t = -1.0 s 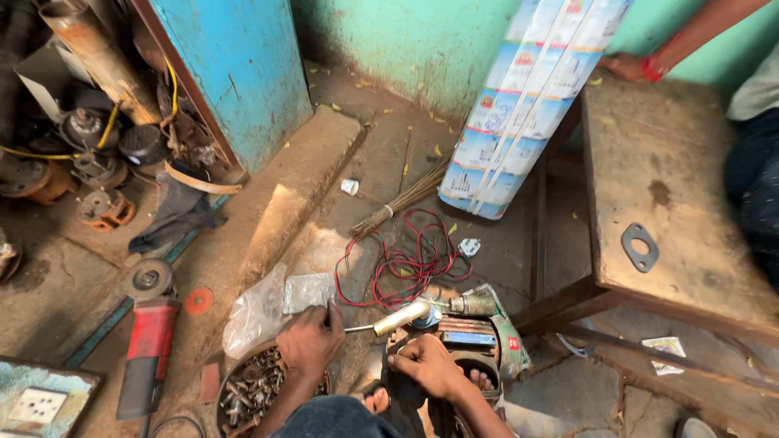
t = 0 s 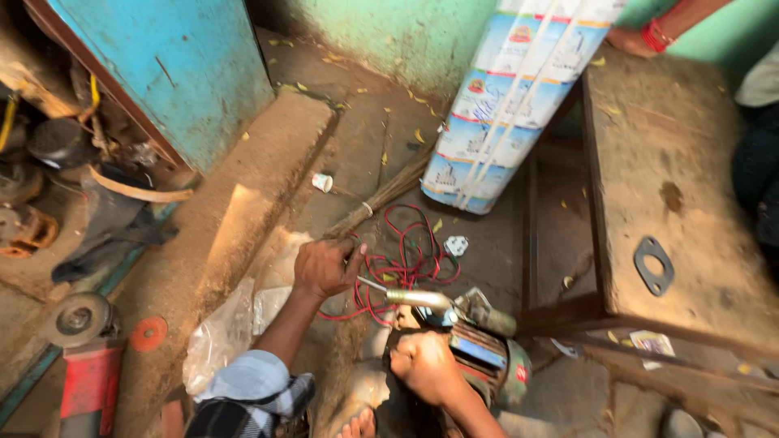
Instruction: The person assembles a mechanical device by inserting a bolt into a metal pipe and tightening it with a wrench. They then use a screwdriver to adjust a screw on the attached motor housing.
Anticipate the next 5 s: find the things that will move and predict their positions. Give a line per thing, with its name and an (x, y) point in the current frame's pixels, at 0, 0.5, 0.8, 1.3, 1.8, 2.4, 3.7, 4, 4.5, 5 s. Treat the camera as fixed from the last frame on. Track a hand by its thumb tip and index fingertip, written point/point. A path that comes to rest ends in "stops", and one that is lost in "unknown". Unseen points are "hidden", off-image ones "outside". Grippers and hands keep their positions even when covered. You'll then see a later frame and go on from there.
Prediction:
slim steel wrench: (363, 281) (349, 339) (340, 377) (330, 374) (329, 397) (333, 390) (326, 383) (321, 362) (322, 346) (317, 390)
electric water pump motor: (469, 356) (452, 351) (448, 354) (451, 350) (452, 351) (453, 360) (452, 345) stops
shiny metal elbow pipe: (419, 298) (386, 333) (385, 367) (384, 374) (389, 369) (387, 373) (390, 369) (389, 352) (387, 347) (393, 373)
left hand: (367, 251)/(354, 258) (341, 365)/(322, 354) (330, 415)/(316, 403) (336, 431)/(320, 419) (338, 424)/(324, 414) (302, 393)/(299, 409) (313, 386)/(298, 412) (316, 356)/(297, 378) (316, 341)/(299, 350) (279, 380)/(290, 398)
right hand: (393, 359)/(410, 365) (410, 378)/(406, 350) (419, 418)/(413, 385) (431, 376)/(429, 366) (406, 421)/(408, 411) (392, 437)/(386, 418) (368, 357)/(373, 358) (365, 357)/(369, 349) (361, 375)/(361, 351) (362, 377)/(363, 356)

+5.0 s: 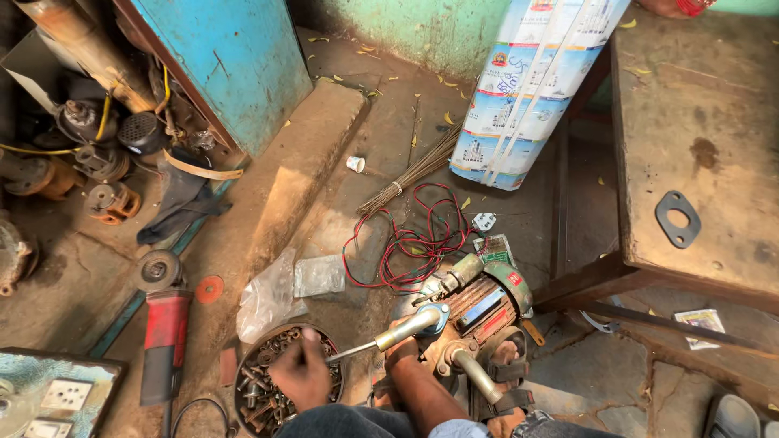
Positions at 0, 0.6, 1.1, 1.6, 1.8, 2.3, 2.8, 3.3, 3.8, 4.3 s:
slim steel wrench: (344, 353) (331, 340) (347, 299) (350, 327) (354, 343) (318, 371) (285, 398) stops
electric water pump motor: (472, 313) (467, 313) (478, 322) (479, 318) (479, 315) (461, 337) (468, 319) stops
shiny metal elbow pipe: (408, 328) (401, 320) (412, 301) (411, 322) (415, 323) (398, 348) (403, 328) (397, 335) (404, 343) (400, 334)
left hand: (304, 327)/(314, 345) (288, 301)/(296, 307) (311, 252)/(307, 260) (330, 293)/(325, 299) (353, 345)/(335, 346) (330, 389)/(319, 388) outside (272, 412)/(264, 411) (277, 405)/(267, 418) (278, 403)/(267, 412)
right hand: (386, 342)/(388, 325) (386, 340)/(390, 327) (385, 334)/(390, 324) (382, 341)/(388, 335) (381, 382)/(384, 372) (495, 340)/(499, 332) (465, 284)/(450, 269) (481, 310)/(472, 287) (477, 312)/(471, 298) (476, 315)/(469, 303)

